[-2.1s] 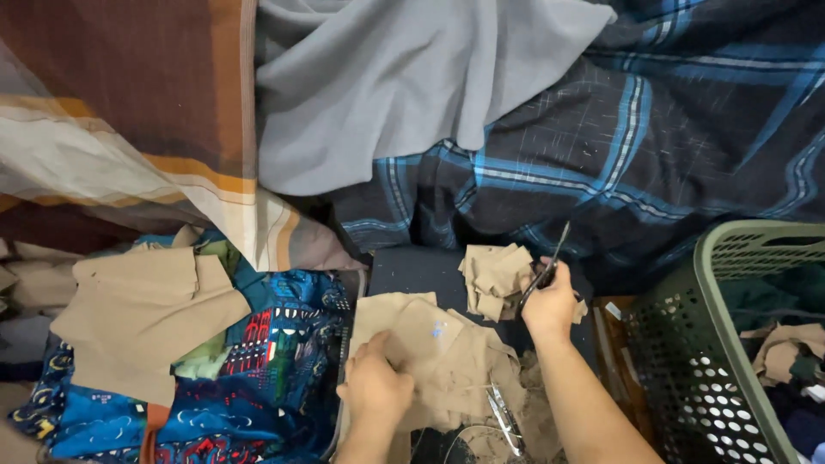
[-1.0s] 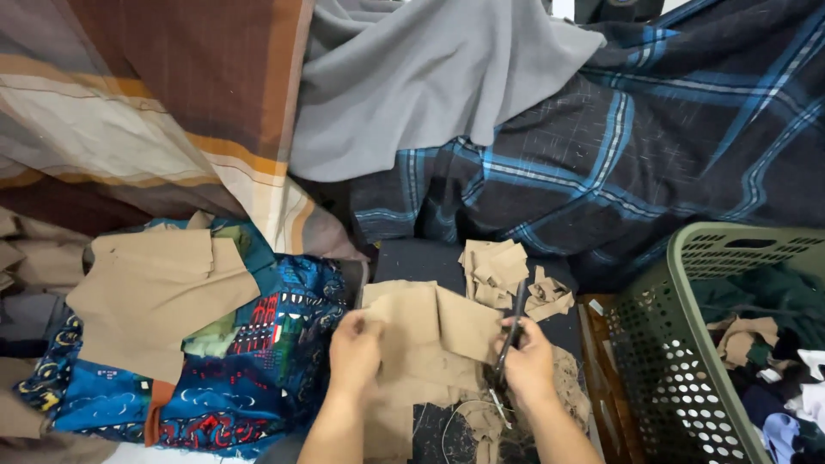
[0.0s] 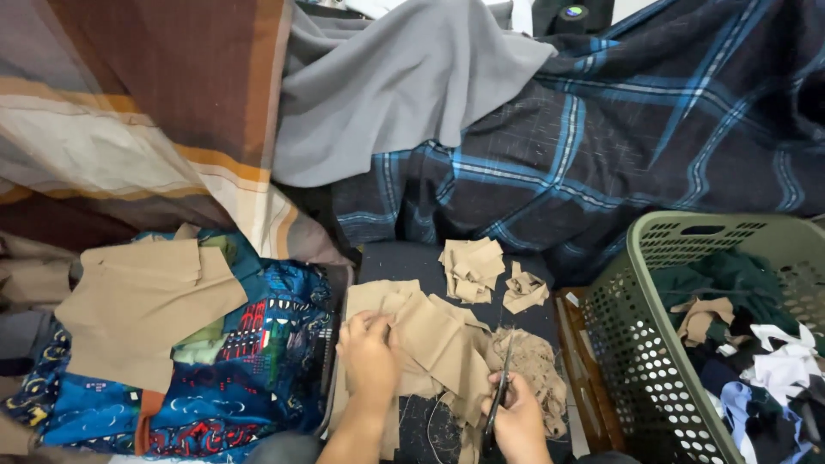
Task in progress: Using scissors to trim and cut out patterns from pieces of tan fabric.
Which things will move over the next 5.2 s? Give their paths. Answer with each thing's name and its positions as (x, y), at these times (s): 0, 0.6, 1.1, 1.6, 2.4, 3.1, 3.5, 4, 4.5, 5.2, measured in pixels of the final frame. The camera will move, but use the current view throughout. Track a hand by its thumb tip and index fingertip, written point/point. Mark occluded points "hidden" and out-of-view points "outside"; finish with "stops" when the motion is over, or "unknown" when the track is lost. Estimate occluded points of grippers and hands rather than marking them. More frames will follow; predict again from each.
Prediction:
black-handled scissors: (500, 384) (535, 387) (520, 385) (516, 385) (518, 386) (482, 413) (504, 390) (520, 378) (530, 376) (526, 375)
tan fabric piece: (441, 345) (449, 353) (442, 349) (444, 352) (439, 353) (419, 357) (434, 363) (451, 413) (449, 393) (452, 392)
left hand: (390, 335)/(394, 319) (415, 352)/(413, 333) (397, 332)/(401, 325) (400, 335)/(402, 320) (422, 378)/(431, 366) (381, 336)/(380, 333) (411, 338)/(405, 356) (463, 391)/(473, 369) (434, 360)/(449, 362) (453, 360)/(454, 364)
right hand: (483, 399)/(487, 383) (516, 367)/(520, 384) (484, 391)/(498, 383) (482, 391)/(497, 380) (480, 384)/(502, 374) (456, 409)/(469, 412) (472, 397)/(488, 391) (488, 406)/(498, 374) (490, 388)/(506, 366) (485, 393)/(498, 362)

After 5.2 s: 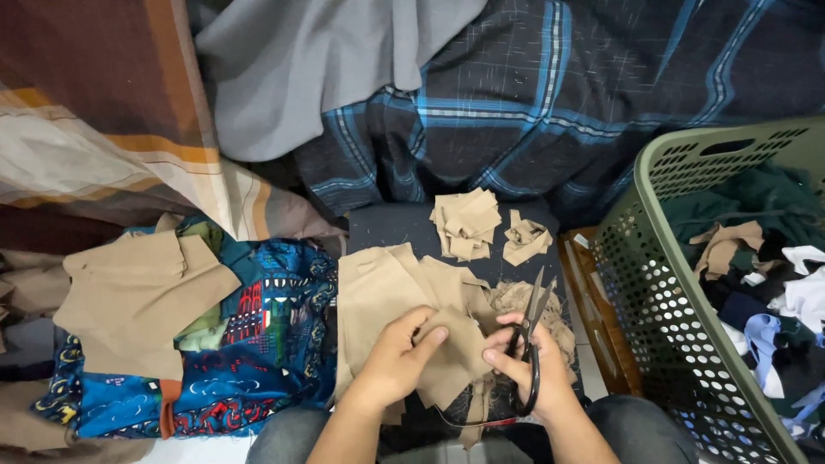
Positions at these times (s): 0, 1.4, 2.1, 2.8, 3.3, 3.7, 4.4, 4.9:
black-handled scissors: (527, 331) (511, 327) (536, 319) (531, 327) (524, 319) (535, 314) (532, 318) (528, 322)
tan fabric piece: (451, 356) (462, 355) (449, 323) (452, 316) (456, 331) (458, 336) (484, 359) (475, 344)
left hand: (443, 328)/(447, 330) (468, 353)/(460, 312) (449, 337)/(431, 301) (461, 336)/(440, 338) (470, 332)/(467, 316) (482, 347)/(475, 322) (504, 364)/(476, 322) (472, 343)/(453, 364)
right hand: (484, 354)/(497, 321) (477, 349)/(484, 320) (497, 337)/(509, 308) (509, 333)/(487, 308) (491, 336)/(501, 298) (504, 324)/(514, 293) (504, 345)/(501, 303) (493, 338)/(504, 301)

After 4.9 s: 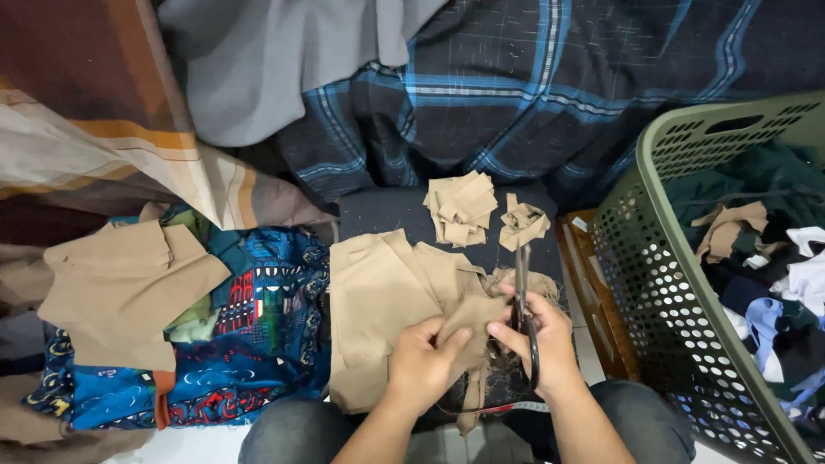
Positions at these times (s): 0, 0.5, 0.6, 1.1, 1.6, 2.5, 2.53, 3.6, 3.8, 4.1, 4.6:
black-handled scissors: (523, 309) (527, 307) (531, 307) (515, 320) (507, 320) (519, 316) (519, 316) (479, 348) stops
tan fabric piece: (469, 333) (477, 365) (476, 355) (460, 332) (445, 322) (448, 323) (448, 323) (420, 310) stops
left hand: (466, 331)/(447, 353) (472, 348)/(465, 363) (470, 346)/(444, 357) (447, 312)/(449, 328) (425, 298)/(439, 295) (460, 329)/(453, 289) (459, 329)/(453, 288) (431, 313)/(417, 262) stops
right hand: (488, 326)/(500, 288) (494, 328)/(502, 288) (498, 326)/(509, 286) (483, 335)/(492, 301) (476, 336)/(485, 306) (482, 331)/(495, 301) (482, 332)/(495, 301) (478, 388)/(457, 349) (474, 391)/(456, 349) (467, 387)/(457, 349) (463, 383)/(459, 350)

